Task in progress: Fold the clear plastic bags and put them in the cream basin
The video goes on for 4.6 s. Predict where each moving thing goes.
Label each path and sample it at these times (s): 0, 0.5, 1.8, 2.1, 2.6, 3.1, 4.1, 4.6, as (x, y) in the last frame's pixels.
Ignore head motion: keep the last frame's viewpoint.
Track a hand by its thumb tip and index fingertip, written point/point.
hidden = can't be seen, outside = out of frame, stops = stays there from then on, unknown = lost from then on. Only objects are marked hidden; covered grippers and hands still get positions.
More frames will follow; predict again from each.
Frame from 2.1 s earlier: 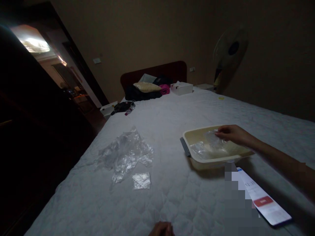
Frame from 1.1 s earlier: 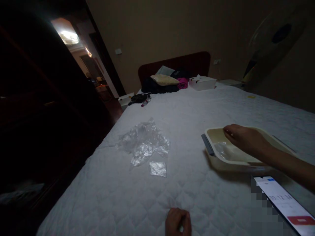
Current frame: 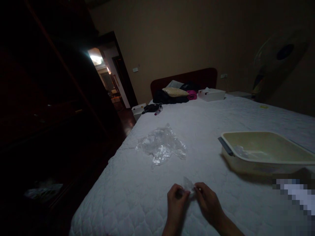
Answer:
clear plastic bag: (188, 186) (190, 195) (195, 199) (201, 194) (204, 197) (206, 204) (202, 201) (201, 199)
left hand: (189, 190)/(186, 194) (170, 185)/(172, 192) (182, 200)/(174, 199) (186, 205)/(179, 199) (171, 190)/(174, 194) (182, 198)/(188, 196) (189, 202)/(186, 183) (179, 194)/(184, 180)
right hand: (197, 190)/(195, 189) (207, 187)/(204, 183) (205, 174)/(204, 176) (209, 165)/(210, 170) (201, 163)/(204, 171) (194, 168)/(197, 172) (221, 204)/(212, 184) (205, 173)/(198, 164)

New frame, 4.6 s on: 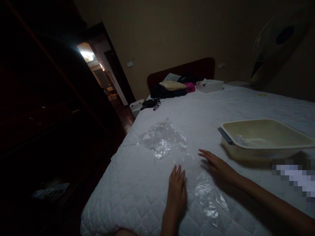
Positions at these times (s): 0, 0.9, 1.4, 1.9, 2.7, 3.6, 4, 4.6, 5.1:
clear plastic bag: (203, 187) (198, 180) (202, 179) (202, 180) (205, 179) (202, 184) (206, 183) (205, 184) (204, 181)
left hand: (182, 184)/(186, 171) (177, 191)/(182, 185) (181, 195)/(187, 192) (184, 193)/(187, 193) (188, 184)/(185, 186) (194, 200)/(196, 197) (197, 204)/(199, 203) (200, 204)/(200, 206) (203, 208)/(201, 207)
right hand: (205, 163)/(199, 155) (200, 185)/(193, 182) (197, 202)/(192, 200) (197, 194)/(195, 195) (198, 187)/(197, 184) (210, 185)/(204, 182) (218, 208)/(205, 202) (218, 217)/(206, 205) (211, 197)/(207, 193)

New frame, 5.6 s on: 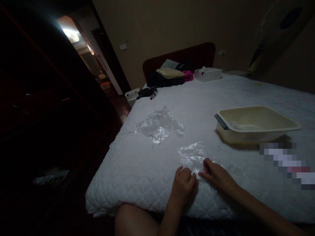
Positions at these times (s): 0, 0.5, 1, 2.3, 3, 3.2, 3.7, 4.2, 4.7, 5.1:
clear plastic bag: (196, 161) (197, 162) (200, 164) (197, 160) (202, 164) (201, 163) stops
left hand: (196, 180)/(196, 179) (197, 181)/(196, 182) (202, 187)/(203, 185) (204, 192)/(203, 190) (203, 185)/(204, 183) (199, 182)/(201, 179) (206, 188)/(207, 185) (207, 189)/(208, 186) (206, 189)/(208, 185) (212, 193)/(212, 184)
right hand: (201, 172)/(205, 170) (201, 167)/(201, 168) (222, 185)/(213, 181) (206, 174)/(203, 174) (232, 179)/(226, 174) (232, 184)/(224, 180) (225, 187)/(214, 183) (213, 176)/(213, 176) (217, 174)/(211, 170) (232, 179)/(223, 174)

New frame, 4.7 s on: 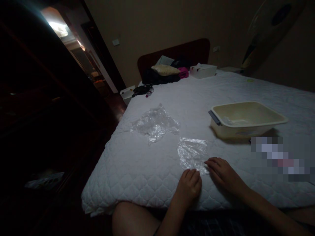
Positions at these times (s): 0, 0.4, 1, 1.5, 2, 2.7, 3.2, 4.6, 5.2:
clear plastic bag: (193, 156) (195, 157) (197, 156) (194, 155) (195, 157) (192, 157) (191, 159) (193, 162) (192, 163)
left hand: (200, 183)/(202, 179) (205, 187)/(206, 178) (204, 185)/(206, 177) (204, 185)/(206, 178) (194, 178)/(193, 171) (185, 172)/(186, 167) (172, 145)/(173, 151) (176, 152)/(174, 146) (170, 153)/(171, 161)
right hand: (211, 168)/(205, 164) (224, 172)/(216, 168) (219, 174)/(213, 170) (208, 164)/(207, 162) (211, 165)/(207, 164) (208, 151)/(205, 150) (200, 145)/(199, 146) (199, 149)/(200, 150) (204, 149)/(205, 152)

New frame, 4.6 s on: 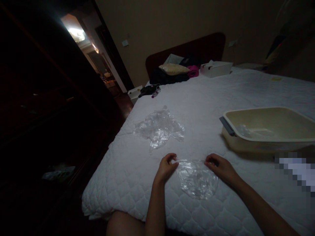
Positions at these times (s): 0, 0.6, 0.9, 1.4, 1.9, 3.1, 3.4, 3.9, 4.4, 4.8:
clear plastic bag: (197, 178) (196, 179) (198, 180) (197, 180) (198, 180) (192, 189) (191, 188) (200, 188) (199, 186) (195, 186)
left hand: (179, 163)/(176, 156) (171, 164)/(172, 173) (179, 167)/(178, 173) (181, 171)/(177, 169) (183, 175)/(178, 166) (177, 180)/(180, 176) (173, 180)/(176, 171) (187, 205)/(191, 192) (188, 206)/(188, 186) (188, 205)/(189, 187)
right hand: (206, 162)/(207, 163) (212, 163)/(213, 167) (209, 169)/(212, 170) (210, 173)/(211, 167) (210, 175)/(212, 174) (222, 216)/(207, 197) (221, 214)/(207, 198) (218, 194)/(210, 184) (193, 208)/(187, 186) (201, 192)/(199, 173)

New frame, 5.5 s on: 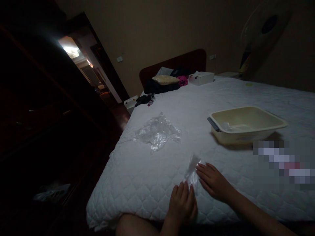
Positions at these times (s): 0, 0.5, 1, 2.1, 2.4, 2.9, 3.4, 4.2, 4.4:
clear plastic bag: (193, 172) (194, 182) (194, 181) (190, 168) (191, 169) (190, 168) (191, 165) (195, 171) (196, 173)
left hand: (195, 202)/(193, 188) (187, 185)/(191, 181) (187, 189)/(191, 179) (185, 170)/(182, 164) (184, 169)/(179, 161) (184, 169)/(182, 163) (188, 172)/(190, 168) (192, 174)/(189, 167) (190, 172)/(192, 174)
right hand: (203, 180)/(195, 173) (204, 179)/(194, 175) (204, 181)/(193, 177) (194, 166)/(194, 164) (194, 167)/(195, 162) (193, 166)/(194, 162) (197, 169)/(196, 162) (200, 167)/(196, 166) (200, 165)/(197, 162)

